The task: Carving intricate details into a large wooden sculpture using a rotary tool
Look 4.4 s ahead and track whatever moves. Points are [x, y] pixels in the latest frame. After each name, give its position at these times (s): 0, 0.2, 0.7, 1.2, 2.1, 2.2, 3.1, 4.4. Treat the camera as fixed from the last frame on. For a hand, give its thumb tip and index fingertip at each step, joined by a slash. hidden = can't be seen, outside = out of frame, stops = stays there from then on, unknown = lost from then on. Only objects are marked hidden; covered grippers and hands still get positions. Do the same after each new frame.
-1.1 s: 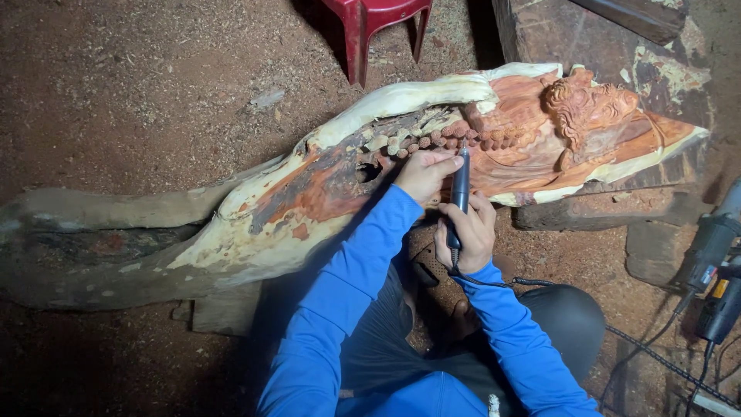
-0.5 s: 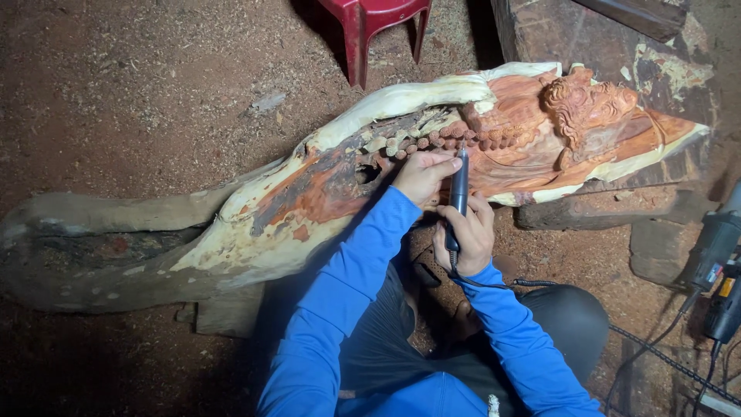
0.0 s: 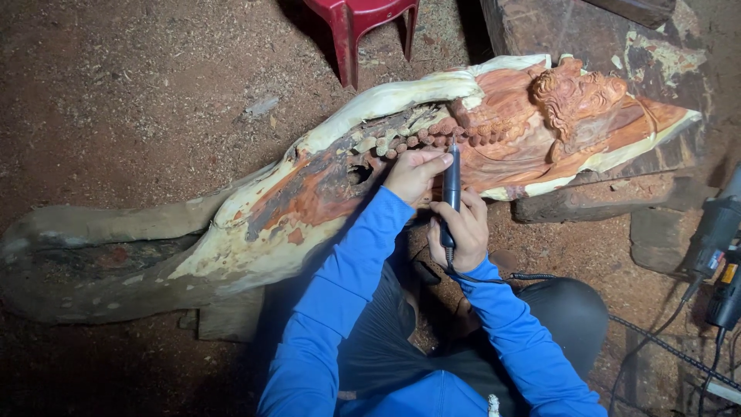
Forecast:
black rotary carving tool: [450, 191] [452, 192] [453, 193] [454, 195] [461, 198] stops
right hand: [435, 219]/[431, 207] [436, 219]/[432, 207] [439, 220]/[435, 208] [440, 219]/[436, 205] [449, 220]/[445, 209] [450, 219]/[445, 208] [455, 218]/[449, 208] [458, 219]/[452, 208]

